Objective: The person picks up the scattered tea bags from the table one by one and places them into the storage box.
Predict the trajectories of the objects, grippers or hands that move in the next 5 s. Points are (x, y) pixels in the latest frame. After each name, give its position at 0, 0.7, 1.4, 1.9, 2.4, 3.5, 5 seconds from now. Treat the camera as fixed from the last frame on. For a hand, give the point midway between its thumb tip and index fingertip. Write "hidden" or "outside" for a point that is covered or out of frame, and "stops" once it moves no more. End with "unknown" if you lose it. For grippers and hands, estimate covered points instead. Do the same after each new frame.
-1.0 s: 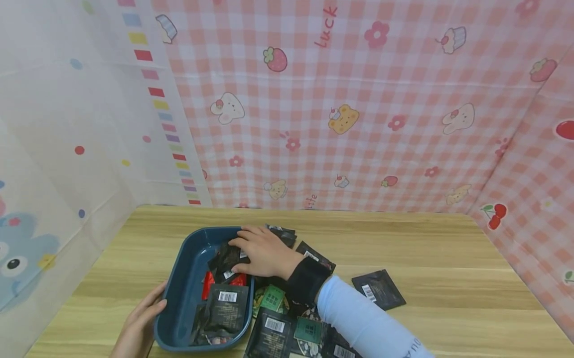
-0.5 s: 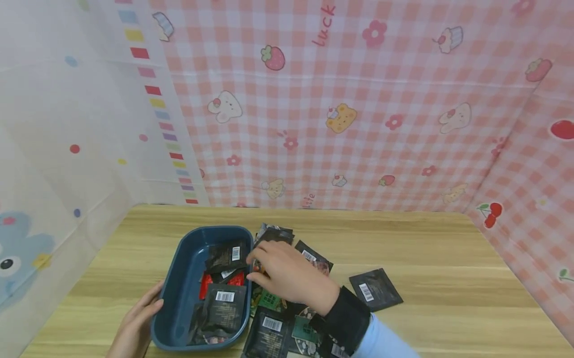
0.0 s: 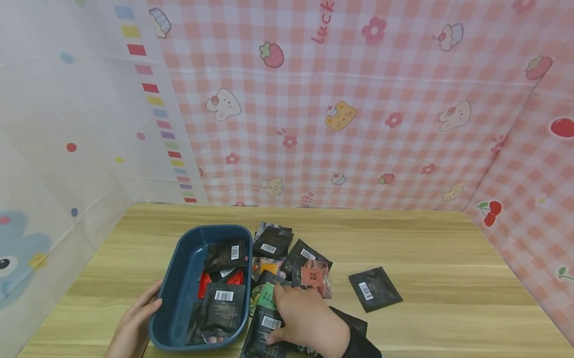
black tea bag with barcode: (265, 333) (284, 324) (240, 291) (207, 325) (213, 314) stops
tea bag with red label: (313, 277) (313, 277) (313, 277) (313, 277) (313, 277) (313, 276) (209, 329)
right hand: (270, 313) (284, 305) (256, 276) (222, 300) (252, 280) (318, 266) (225, 310)

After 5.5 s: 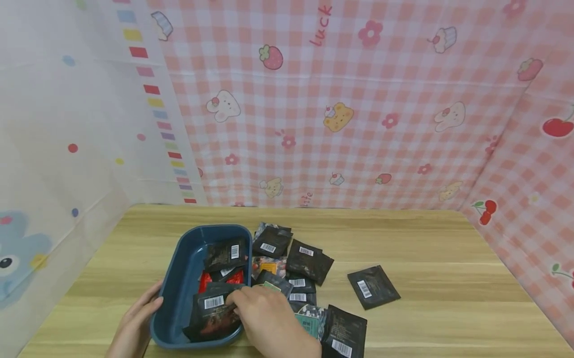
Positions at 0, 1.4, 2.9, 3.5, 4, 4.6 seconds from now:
black tea bag with white patterned front: (344, 333) (343, 336) (222, 299) (212, 313) (219, 312) (219, 312)
right hand: (233, 301) (333, 313) (227, 300) (215, 319) (241, 283) (287, 258)

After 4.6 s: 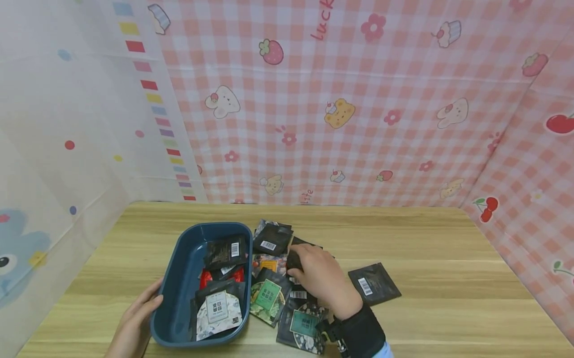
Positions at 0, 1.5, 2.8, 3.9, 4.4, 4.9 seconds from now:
black tea bag with barcode: (303, 256) (303, 254) (206, 311) stops
black tea bag with barcode: (324, 265) (324, 265) (324, 265) (307, 260) (306, 260) (307, 252)
right hand: (287, 256) (282, 242) (209, 317) (304, 256) (307, 262) (311, 252)

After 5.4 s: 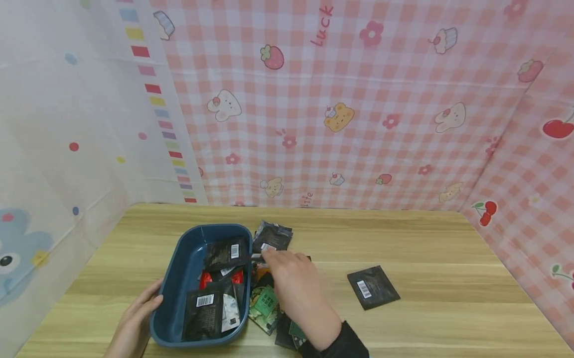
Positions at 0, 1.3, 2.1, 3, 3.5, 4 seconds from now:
black tea bag with barcode: (248, 261) (212, 316) (207, 316) (207, 316) (207, 316) hidden
tea bag with light green label: (265, 304) hidden (262, 307) (260, 263) (214, 305) (209, 312)
right hand: (269, 259) (240, 287) (267, 291) (261, 260) (220, 299) (206, 321)

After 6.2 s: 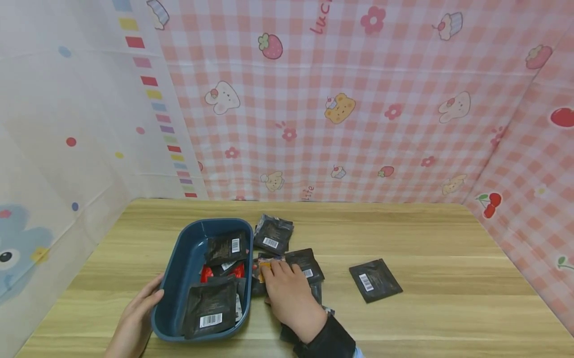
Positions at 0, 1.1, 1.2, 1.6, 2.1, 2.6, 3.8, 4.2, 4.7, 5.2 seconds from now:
tea bag with orange label: (265, 270) (263, 251) (255, 250) (224, 267) (209, 297) (206, 303) (191, 291) stops
right hand: (262, 278) (268, 251) (263, 250) (234, 264) (210, 299) (204, 318) (241, 270) (268, 264) (275, 276) (284, 264)

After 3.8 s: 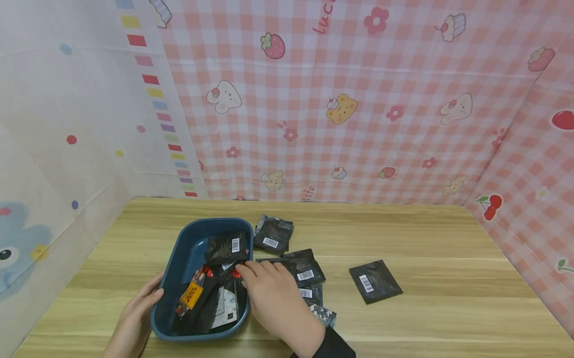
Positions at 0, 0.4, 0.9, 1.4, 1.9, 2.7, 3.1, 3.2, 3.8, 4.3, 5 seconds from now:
black tea bag with barcode: (278, 265) (278, 265) (272, 276) (274, 266) (269, 248) (203, 311) stops
right hand: (242, 270) (268, 264) (275, 277) (284, 264) (274, 248) (207, 306) (206, 312) (206, 312) (205, 313) (237, 277) (307, 256)

